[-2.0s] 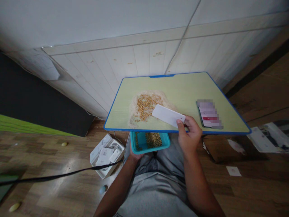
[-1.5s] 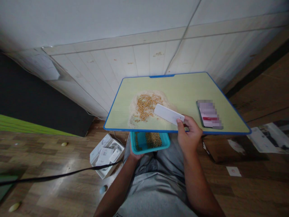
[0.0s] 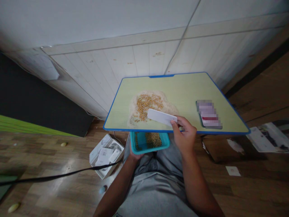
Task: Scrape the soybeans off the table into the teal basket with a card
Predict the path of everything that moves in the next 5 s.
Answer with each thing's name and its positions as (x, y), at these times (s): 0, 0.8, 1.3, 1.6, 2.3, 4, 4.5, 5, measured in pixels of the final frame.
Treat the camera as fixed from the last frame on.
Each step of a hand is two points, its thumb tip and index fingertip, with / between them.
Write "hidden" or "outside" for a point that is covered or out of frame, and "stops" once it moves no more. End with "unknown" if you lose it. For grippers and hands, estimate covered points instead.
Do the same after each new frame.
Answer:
white rectangular card: (162, 118) (160, 120) (158, 120) (157, 122) (154, 122) (163, 122) (164, 123) (166, 120)
right hand: (171, 120)/(169, 119) (168, 120)/(167, 121) (167, 122)/(165, 120) (166, 122)/(164, 122) (162, 122)/(160, 122) (172, 122)/(170, 122) (173, 123)/(172, 123) (173, 121)/(173, 122)

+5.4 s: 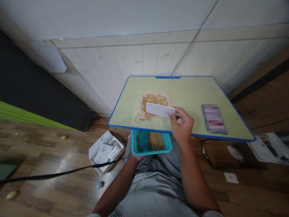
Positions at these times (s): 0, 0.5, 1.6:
white rectangular card: (160, 110) (163, 113) (162, 117)
right hand: (169, 112)/(167, 111) (170, 112)/(170, 113) (171, 118)/(169, 117)

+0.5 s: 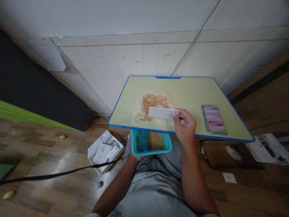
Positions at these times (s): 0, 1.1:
right hand: (171, 112)/(170, 113) (172, 118)/(169, 117)

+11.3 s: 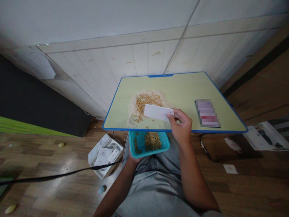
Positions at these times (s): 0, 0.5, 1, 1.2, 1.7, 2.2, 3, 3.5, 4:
white rectangular card: (159, 113) (155, 121) (163, 115) (161, 118) (159, 121) (158, 116) (150, 115) (149, 118) (149, 121)
right hand: (167, 114)/(165, 114) (161, 119)/(161, 120) (171, 115)/(170, 115) (169, 118)/(168, 118) (166, 118)/(166, 121) (166, 117)/(164, 117) (157, 114)/(156, 115) (157, 115)/(156, 116) (157, 117)/(156, 118)

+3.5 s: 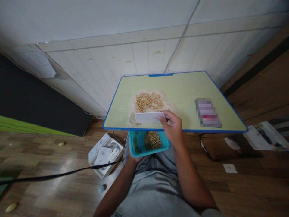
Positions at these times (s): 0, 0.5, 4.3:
white rectangular card: (149, 118) (150, 121) (162, 109)
right hand: (157, 115)/(156, 116) (157, 117)/(156, 118) (170, 109)/(168, 109)

